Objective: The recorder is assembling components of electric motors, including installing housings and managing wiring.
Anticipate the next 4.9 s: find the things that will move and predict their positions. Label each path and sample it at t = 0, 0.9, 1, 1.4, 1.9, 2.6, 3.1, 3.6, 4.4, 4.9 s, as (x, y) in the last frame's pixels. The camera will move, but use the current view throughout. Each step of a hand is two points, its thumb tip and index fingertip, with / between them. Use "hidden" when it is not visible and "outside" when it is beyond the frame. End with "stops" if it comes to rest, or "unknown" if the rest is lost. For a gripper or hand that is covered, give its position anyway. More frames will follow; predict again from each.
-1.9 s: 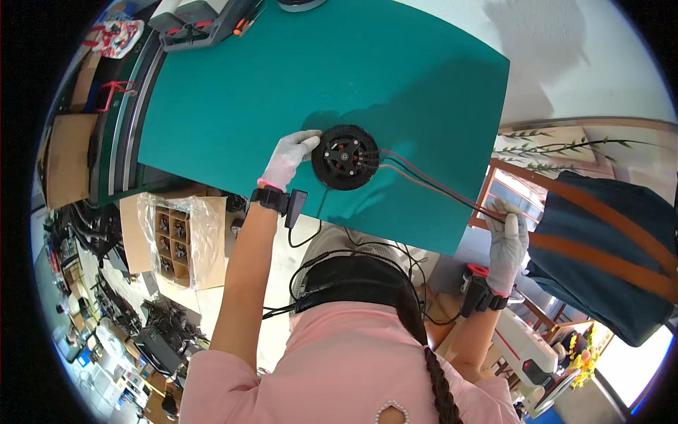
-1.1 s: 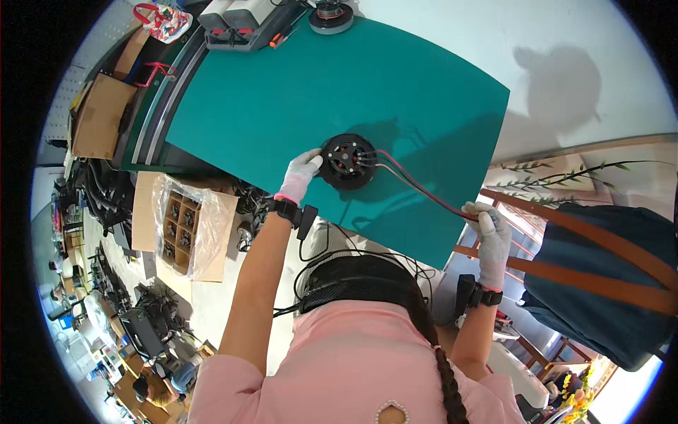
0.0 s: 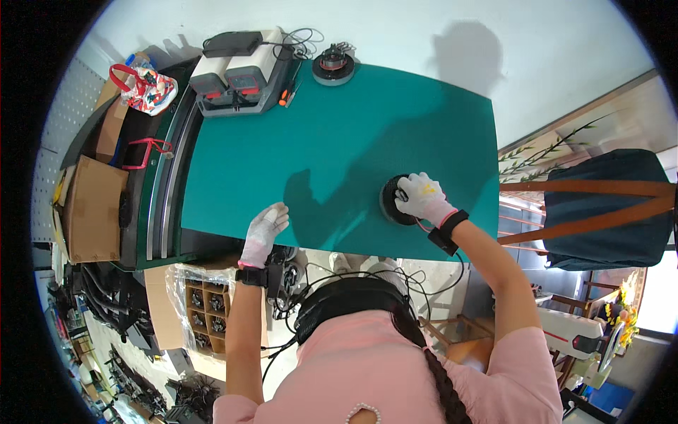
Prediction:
round black and silver electric motor with wires: (403, 199) (496, 205) (498, 207) (525, 212) (504, 221) (513, 214) (517, 207) (489, 251) (503, 204) (435, 198)
left hand: (272, 210)/(281, 205) (486, 248)/(481, 188) (485, 238)/(487, 196) (505, 240)/(513, 210) (482, 202)/(518, 221) (485, 180)/(521, 190) (480, 255)/(491, 219) (482, 194)/(485, 178) (469, 188)/(476, 211) (341, 174)/(348, 175)
right hand: (401, 201)/(403, 187) (492, 196)/(464, 174) (489, 202)/(467, 177) (541, 218)/(539, 202) (518, 198)/(498, 183) (532, 198)/(520, 187) (541, 216)/(546, 207) (512, 263)/(521, 257) (490, 206)/(460, 202) (453, 182)/(450, 181)

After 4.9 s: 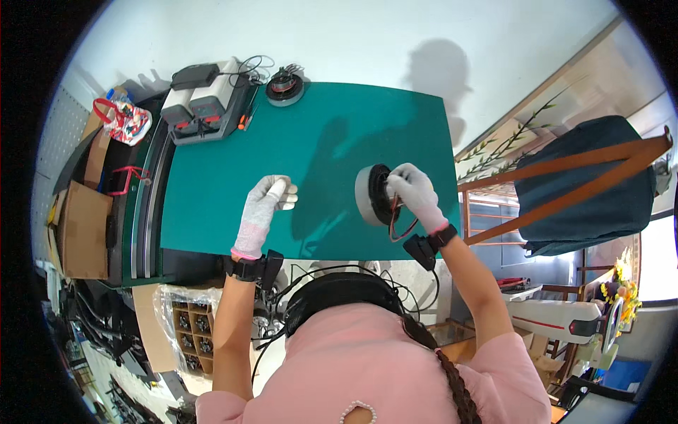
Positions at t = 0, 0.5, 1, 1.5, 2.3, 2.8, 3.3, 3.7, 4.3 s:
round black and silver electric motor with wires: (378, 195) (368, 211) (366, 213) (367, 218) (362, 224) (364, 221) (365, 216) (371, 215) (373, 219)
left hand: (282, 181)/(290, 183) (261, 216)/(269, 217) (300, 211)/(306, 213) (342, 218)/(341, 210) (341, 218)/(337, 211) (341, 216)/(339, 210) (343, 210)/(341, 207) (380, 219)/(384, 182) (384, 218)/(392, 195)
right hand: (393, 177)/(392, 178) (364, 211)/(366, 204) (367, 238)/(369, 232) (441, 225)/(440, 227) (423, 184)/(415, 175) (393, 195)/(389, 195) (416, 237)/(415, 229) (398, 255)/(400, 243) (384, 278)/(386, 260)

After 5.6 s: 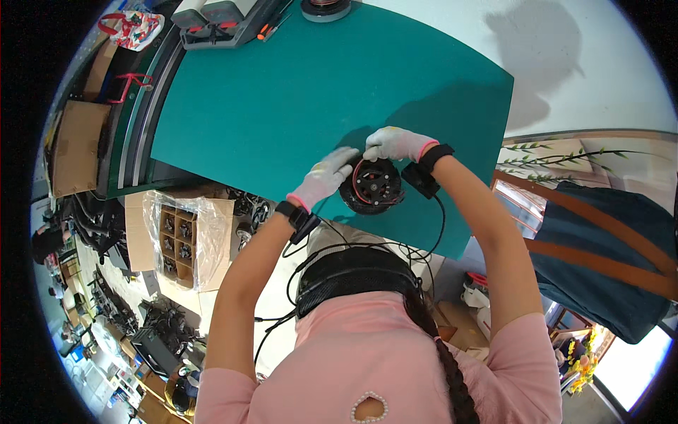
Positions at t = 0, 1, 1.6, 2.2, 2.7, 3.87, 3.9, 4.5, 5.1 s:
left hand: (355, 165)/(354, 144) (370, 205)/(372, 165) (383, 169)/(382, 171) (372, 163)/(374, 164) (375, 161)/(373, 160) (377, 170)/(377, 169) (378, 170)/(378, 169) (379, 172)/(380, 169) (367, 170)/(368, 166)
right hand: (369, 156)/(376, 157) (388, 172)/(381, 166) (390, 179)/(387, 172) (395, 185)/(395, 172) (388, 181)/(392, 177) (379, 186)/(387, 173) (378, 187)/(388, 172) (376, 186)/(382, 159) (380, 188)/(383, 162)

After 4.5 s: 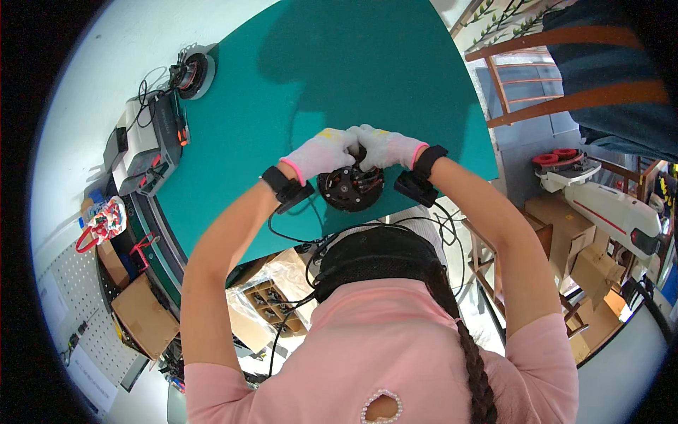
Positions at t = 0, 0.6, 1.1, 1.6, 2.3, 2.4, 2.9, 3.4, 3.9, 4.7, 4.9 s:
round black and silver electric motor with wires: (351, 180) (352, 180) (354, 179) (354, 174) (354, 173) (351, 175) (311, 303) (315, 395) (270, 393) (292, 332) (292, 330)
left hand: (351, 159)/(351, 155) (340, 166)/(341, 160) (345, 162)/(347, 158) (313, 163)/(320, 155) (356, 191)/(360, 155) (355, 191)/(358, 156) (297, 311)/(289, 283) (316, 387)/(299, 368) (288, 379)/(272, 373) (303, 323)/(298, 321) (306, 319)/(298, 318)
right hand: (362, 171)/(349, 143) (367, 169)/(353, 143) (367, 166)/(358, 140) (372, 157)/(367, 138) (461, 177)/(459, 162) (468, 181)/(467, 166) (479, 192)/(474, 181) (329, 367)/(317, 379) (274, 373)/(277, 376) (369, 266)/(372, 258) (362, 276)/(365, 269)

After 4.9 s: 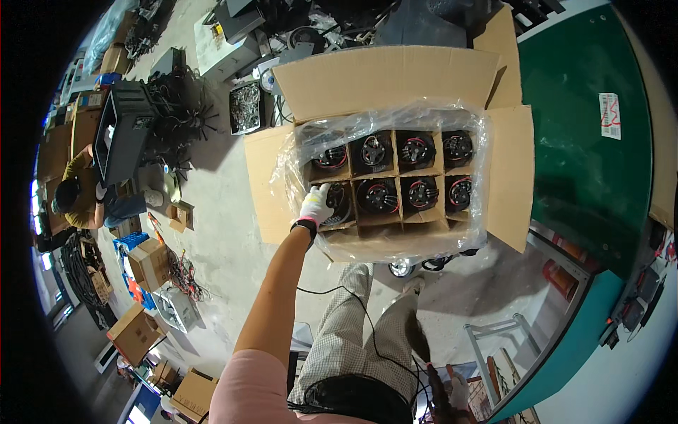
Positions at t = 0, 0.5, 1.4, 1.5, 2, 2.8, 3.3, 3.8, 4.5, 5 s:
round black and silver electric motor with wires: (333, 206) (336, 202) (349, 246) (349, 246) hidden hidden hidden hidden hidden hidden
round black and silver electric motor with wires: (610, 335) (610, 335) (610, 335) (610, 335) (610, 335) (607, 333) (555, 391) (532, 402) (530, 399) (528, 398)
left hand: (331, 211)/(328, 187) (331, 204)/(338, 194) (421, 313)/(424, 302) (453, 325)/(459, 316) (578, 306)/(594, 299) (574, 309)/(597, 281) (577, 296)/(601, 275) (555, 376)/(564, 368) (525, 404)/(551, 388) (522, 407)/(548, 386)
right hand: (453, 380)/(452, 374) (449, 392)/(449, 387) (455, 408)/(456, 403) (455, 414)/(456, 409) (556, 406)/(562, 403) (610, 332)/(612, 335) (546, 397)/(561, 392) (524, 406)/(537, 402) (534, 400)/(534, 395) (535, 397)/(530, 394)

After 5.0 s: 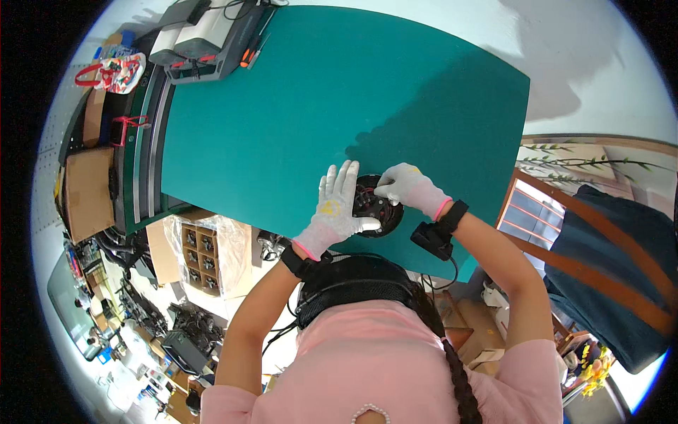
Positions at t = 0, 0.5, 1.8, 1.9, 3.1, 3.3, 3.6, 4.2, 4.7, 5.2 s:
round black and silver electric motor with wires: (374, 206) (374, 205) (367, 183) (367, 181) (363, 187) (365, 190) (362, 191) (364, 193) (369, 200) (376, 212)
left hand: (379, 227)/(352, 163) (379, 226)/(355, 162) (364, 155)/(362, 167) (363, 155)/(362, 166) (376, 195)/(376, 152) (376, 195)/(376, 151) (376, 195)/(377, 150) (372, 194)/(376, 156) stops
right hand: (376, 192)/(383, 194) (398, 195)/(401, 202) (493, 237)/(491, 224) (495, 221)/(493, 209) (396, 177)/(402, 177) (400, 179)/(406, 177) (402, 169)/(402, 156) (488, 163)/(495, 153) (526, 172)/(522, 159) (466, 305)/(453, 267)

